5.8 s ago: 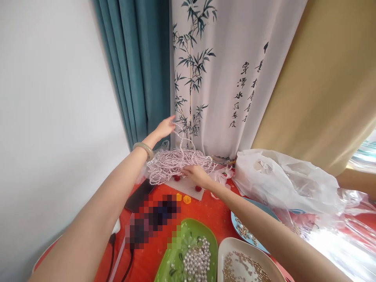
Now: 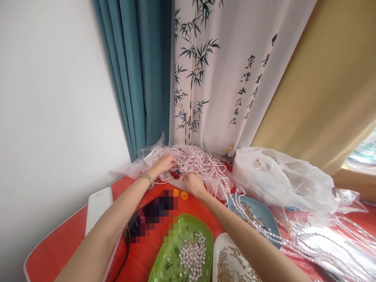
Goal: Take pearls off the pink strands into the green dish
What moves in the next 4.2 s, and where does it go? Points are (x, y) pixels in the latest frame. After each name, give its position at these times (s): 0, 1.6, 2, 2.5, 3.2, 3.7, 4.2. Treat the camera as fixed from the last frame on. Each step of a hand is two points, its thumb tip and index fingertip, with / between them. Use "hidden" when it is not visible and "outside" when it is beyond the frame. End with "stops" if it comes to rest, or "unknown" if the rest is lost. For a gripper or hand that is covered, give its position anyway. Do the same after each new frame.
large bundle of pink pearl strands: (189, 160) (188, 162) (188, 162) (188, 162) (185, 157) (182, 156) (183, 159)
few long pink pearl strands: (288, 243) (323, 247) (298, 252) (292, 239) stops
left hand: (176, 165)/(178, 165) (190, 176)/(191, 178) (190, 187)/(190, 187) (193, 189)/(192, 190) (180, 171)/(181, 174) (177, 166)/(177, 167) (180, 153)/(184, 153)
right hand: (188, 179)/(183, 181) (205, 190)/(196, 182) (304, 242)/(297, 250) (187, 180)/(185, 185) (183, 167)/(183, 173) (189, 167)/(187, 170) (193, 148)/(190, 151)

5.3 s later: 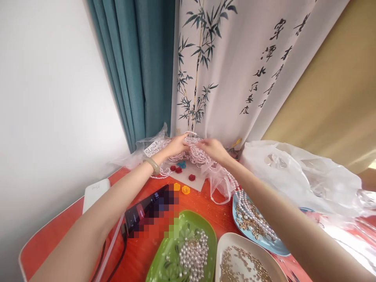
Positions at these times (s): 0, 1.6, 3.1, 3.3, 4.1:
large bundle of pink pearl strands: (191, 152) (189, 148) (179, 146) (178, 144) (181, 140)
right hand: (197, 144)/(198, 145) (210, 180)/(207, 182) (211, 169)/(207, 167) (209, 161)/(215, 166) (180, 125)/(183, 128)

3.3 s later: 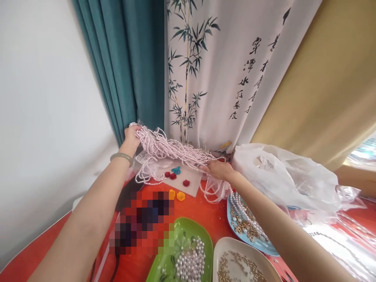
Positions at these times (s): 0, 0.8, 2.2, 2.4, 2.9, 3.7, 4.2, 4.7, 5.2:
large bundle of pink pearl strands: (170, 150) (173, 146) (175, 152) (176, 152) (179, 154) (179, 154) (174, 154) (179, 155) (173, 156)
left hand: (142, 128)/(139, 126) (172, 112)/(172, 110) (159, 127)/(165, 127) (161, 127)/(167, 127) (171, 128)/(176, 129) (176, 129)/(177, 128) (176, 131)/(177, 130) (173, 131)/(176, 129) (169, 132)/(167, 131)
right hand: (202, 165)/(208, 169) (172, 132)/(175, 134) (211, 126)/(208, 128) (216, 129)/(213, 132) (207, 129)/(204, 131) (183, 127)/(185, 131) (182, 153)/(185, 144) (180, 125)/(183, 127) (187, 135)/(185, 130)

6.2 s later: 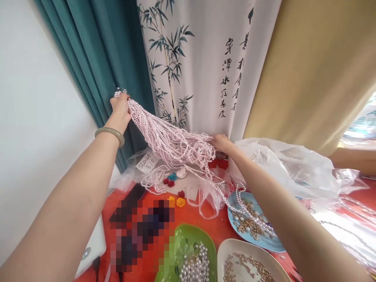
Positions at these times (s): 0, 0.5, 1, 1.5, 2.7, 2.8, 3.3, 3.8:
large bundle of pink pearl strands: (172, 143) (176, 163) (177, 166) (183, 137) (180, 148) (187, 143) (205, 125) (212, 121)
clear plastic bag with white label: (143, 166) (143, 166) (143, 166) (143, 166) (143, 166) (143, 166) (141, 152) (155, 169)
right hand: (211, 141)/(211, 142) (211, 151)/(214, 151) (211, 156)/(212, 155) (226, 114)/(223, 115) (170, 137)/(173, 133) (180, 127)/(183, 124) (202, 93)/(207, 92) (213, 92)/(220, 89)

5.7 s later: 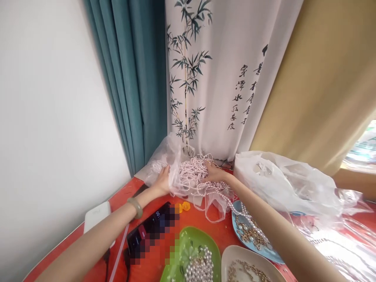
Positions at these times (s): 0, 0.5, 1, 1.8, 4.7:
large bundle of pink pearl strands: (194, 172) (185, 157) (178, 168) (178, 164) (181, 169)
clear plastic bag with white label: hidden (164, 155) (161, 166) (161, 164) hidden
small translucent plastic bag: (216, 202) (216, 202) (216, 202) (213, 159) (222, 162)
right hand: (205, 182)/(206, 162) (189, 143)/(192, 140) (175, 170)/(174, 166) (228, 159)/(226, 154) (179, 156)/(179, 158)

